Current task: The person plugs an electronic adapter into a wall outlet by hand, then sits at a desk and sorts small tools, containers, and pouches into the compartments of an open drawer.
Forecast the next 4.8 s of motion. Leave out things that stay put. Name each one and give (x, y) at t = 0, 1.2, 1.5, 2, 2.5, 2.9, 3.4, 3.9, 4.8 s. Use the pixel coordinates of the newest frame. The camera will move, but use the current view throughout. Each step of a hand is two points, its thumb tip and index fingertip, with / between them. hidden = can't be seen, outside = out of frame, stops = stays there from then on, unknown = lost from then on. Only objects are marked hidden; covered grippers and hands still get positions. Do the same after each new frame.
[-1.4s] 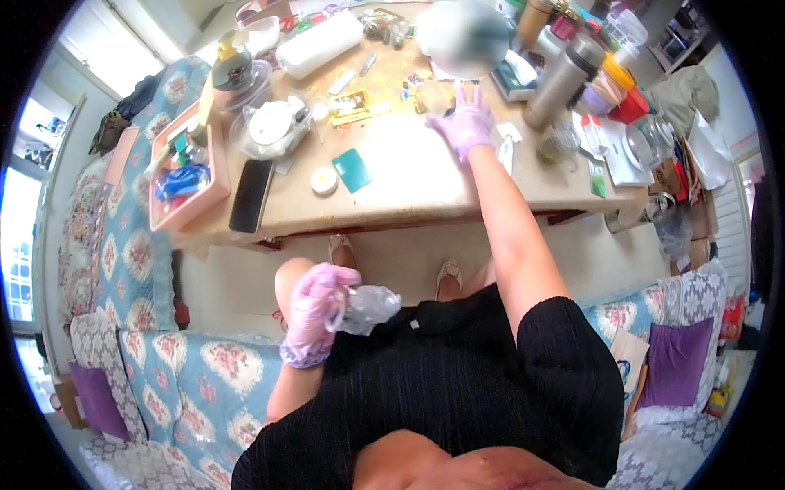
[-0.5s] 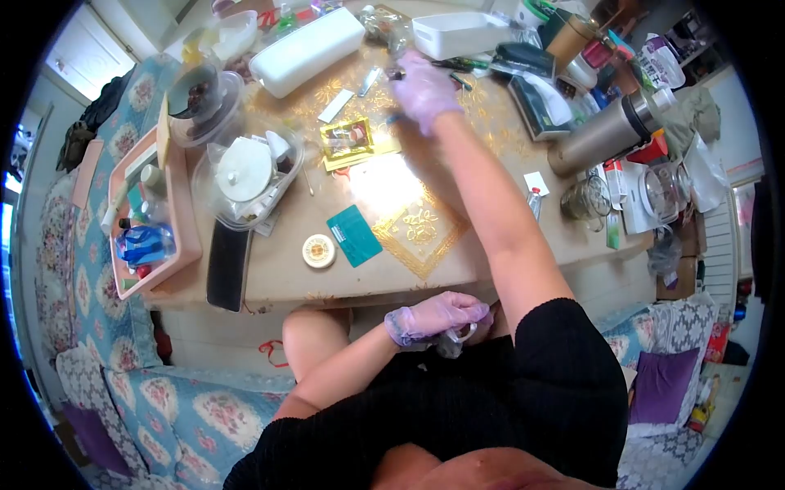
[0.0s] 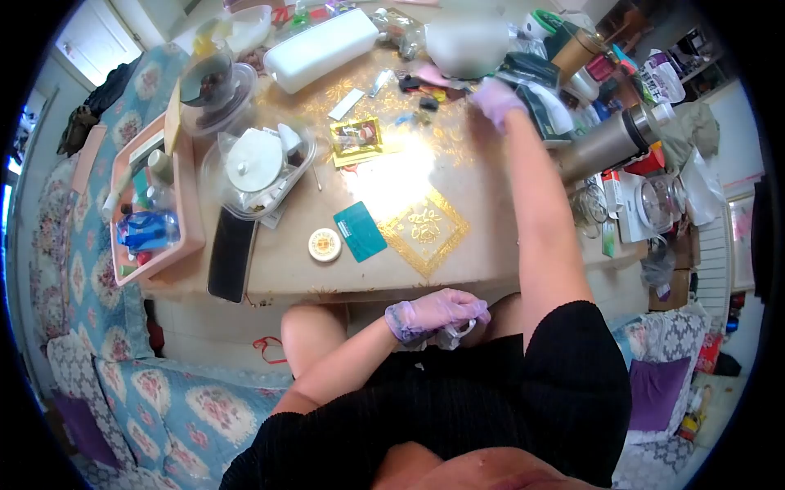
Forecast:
clear plastic bag with items: (451, 333) (395, 343) (411, 382) (430, 412) (383, 370) (381, 367) (375, 361) stops
small blue brush: hidden (480, 219) (473, 304) (436, 381) (460, 281) (460, 299) (461, 320) (422, 305) hidden
wooden drawer with boxes: hidden (456, 310) (456, 310) (456, 310) (456, 310) (438, 269) (438, 311) (440, 325) (440, 325)
left hand: (483, 307)/(484, 325) (402, 305)/(413, 310) (431, 347)/(439, 342) (426, 388)/(449, 383) (366, 350)/(386, 350) (365, 341)/(382, 347) (362, 339)/(370, 343) (372, 345)/(372, 353) (371, 346)/(372, 350)
right hand: (474, 101)/(479, 101) (503, 255)/(501, 229) (493, 326)/(488, 309) (438, 391)/(433, 388) (444, 304)/(442, 302) (434, 267)/(436, 255) (440, 322)/(432, 322) (415, 311)/(414, 311) (425, 358)/(421, 363)

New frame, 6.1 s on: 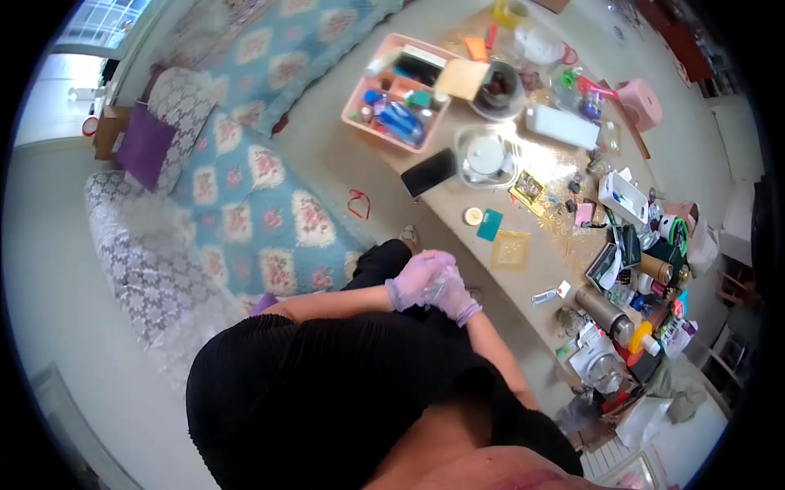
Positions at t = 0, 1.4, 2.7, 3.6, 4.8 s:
clear plastic bag with items: (438, 284) (238, 39) outside (640, 76) (626, 137)
left hand: (445, 261)/(452, 260) outside outside (635, 19)/(631, 18) (652, 104)/(647, 107)
right hand: (429, 278)/(427, 256) (232, 31)/(240, 31) outside (655, 64)/(653, 70) (646, 137)/(642, 142)

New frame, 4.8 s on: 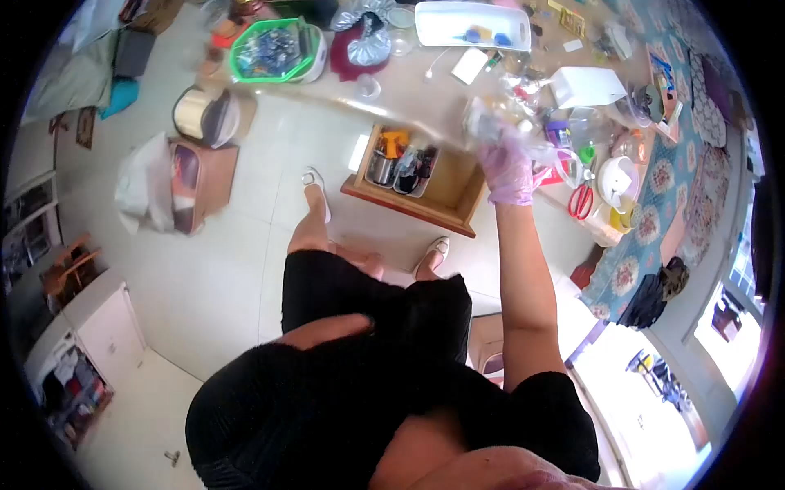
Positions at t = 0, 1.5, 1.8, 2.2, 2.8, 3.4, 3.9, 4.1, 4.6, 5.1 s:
clear plastic bag with items: (500, 126) (481, 84) (481, 84) (481, 84) (481, 84) (481, 84) (481, 84) (481, 84) (477, 80) (412, 71)
left hand: (385, 273)/(382, 266) (359, 200)/(358, 200) (356, 220)/(355, 219) (375, 249)/(375, 250) (389, 261)/(387, 257) (341, 246)/(343, 234) (296, 260)/(310, 251) (352, 236)/(359, 222) (442, 137)/(442, 109) (433, 113)/(432, 88)
right hand: (507, 129)/(504, 119) (351, 289)/(352, 267) (363, 283)/(359, 260) (394, 255)/(392, 240) (411, 239)/(416, 235) (442, 302)/(444, 298) (430, 269)/(437, 257) (430, 237)/(437, 223) (476, 121)/(488, 110) (429, 111)/(426, 97)

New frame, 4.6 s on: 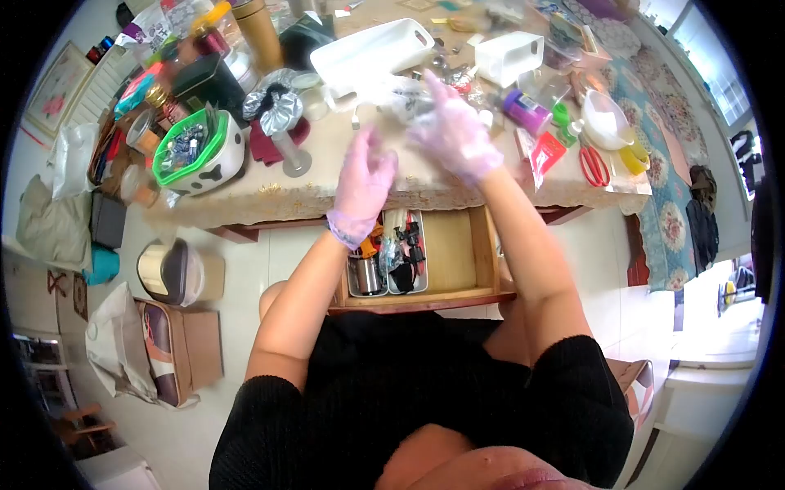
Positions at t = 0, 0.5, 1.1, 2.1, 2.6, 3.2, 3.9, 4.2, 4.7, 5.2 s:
clear plastic bag with items: (405, 98) (333, 116) (322, 124) (320, 130) stops
white power bank: hidden (392, 93) (392, 93) (392, 93) (392, 93) (392, 93) (392, 93) (391, 93) (397, 105) (389, 130)
left hand: (396, 161)/(380, 132) (365, 125)/(352, 105) (352, 163)/(346, 141) (383, 149)/(391, 138) (399, 149)/(400, 139) (392, 149)/(398, 144) (392, 151)/(399, 146) (375, 143)/(378, 135) (362, 137)/(367, 128) (384, 152)/(379, 126)
right hand: (422, 119)/(429, 104) (362, 131)/(350, 117) (460, 97)/(458, 91) (443, 82)/(439, 78) (455, 90)/(457, 83) (582, 128)/(583, 122) (607, 134)/(607, 131) (406, 113)/(422, 88) (385, 128)/(398, 97) (429, 138)/(430, 122)

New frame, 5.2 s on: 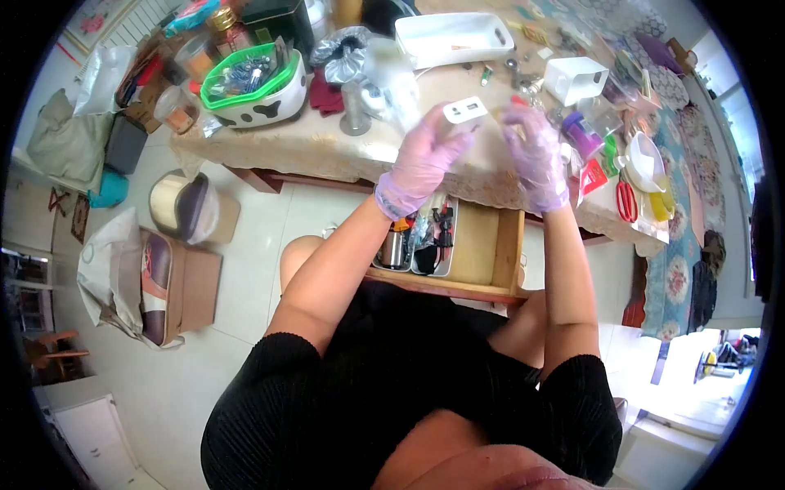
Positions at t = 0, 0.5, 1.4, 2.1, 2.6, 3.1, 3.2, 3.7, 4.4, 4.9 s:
white power bank: (464, 114) (385, 93) (417, 102) (446, 135) (476, 207) (478, 204) (469, 182) (464, 160) (464, 164) (468, 176)
short white USB cable: (420, 72) (418, 71) (503, 67) (510, 184) (537, 178) (538, 174) (544, 183) (526, 190) (518, 189) (530, 197)
left hand: (468, 133)/(466, 107) (351, 80)/(397, 76) (439, 106)/(440, 88) (477, 147)/(488, 136) (500, 229)/(512, 220) (497, 223)/(504, 212) (500, 213)/(504, 202) (470, 164)/(480, 150) (473, 165)/(478, 147) (487, 202)/(487, 182)
right hand: (503, 132)/(509, 118) (433, 76)/(425, 70) (549, 52)/(546, 47) (543, 167)/(534, 169) (507, 195)/(499, 188) (502, 188)/(499, 176) (513, 182)/(511, 172) (505, 196)/(508, 185) (499, 202)/(501, 192) (516, 200)/(521, 190)

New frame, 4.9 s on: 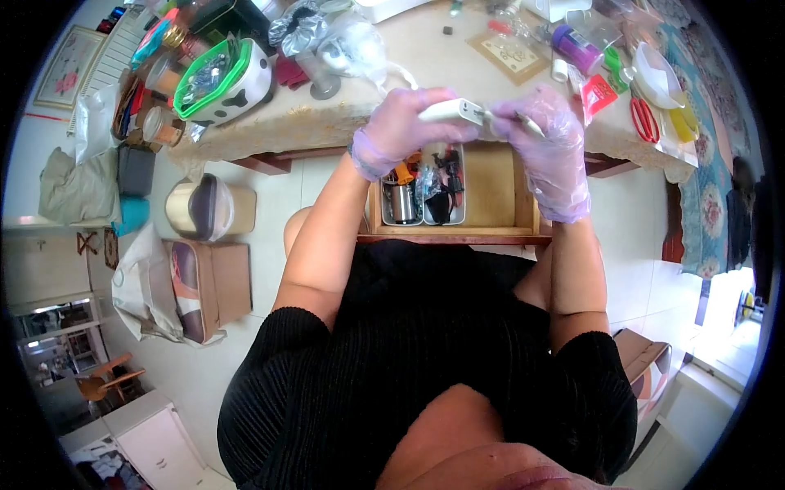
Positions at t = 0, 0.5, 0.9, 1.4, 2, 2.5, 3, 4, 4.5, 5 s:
white power bank: (451, 111) (453, 132) (466, 135) (464, 127) (460, 127) (463, 98) (685, 146) (688, 135) stops
short white USB cable: (515, 119) (499, 142) (538, 101) (519, 79) (488, 73) (479, 55) hidden hidden hidden hidden
left hand: (468, 134)/(465, 113) (464, 157)/(461, 136) (480, 152)/(476, 150) (478, 143)/(484, 115) (464, 108)/(488, 114) (494, 133)/(472, 85) (494, 123)/(480, 84) (490, 121)/(492, 110) (478, 116)/(482, 107) (497, 171)/(503, 169)
right hand: (497, 125)/(498, 112) (506, 137)/(491, 130) (549, 99)/(540, 91) (522, 103)/(525, 54) (498, 120)/(489, 100) (487, 114)/(475, 105) (683, 147)/(676, 137) (697, 129)/(690, 138) (689, 169)/(697, 167) (687, 190)/(692, 192)

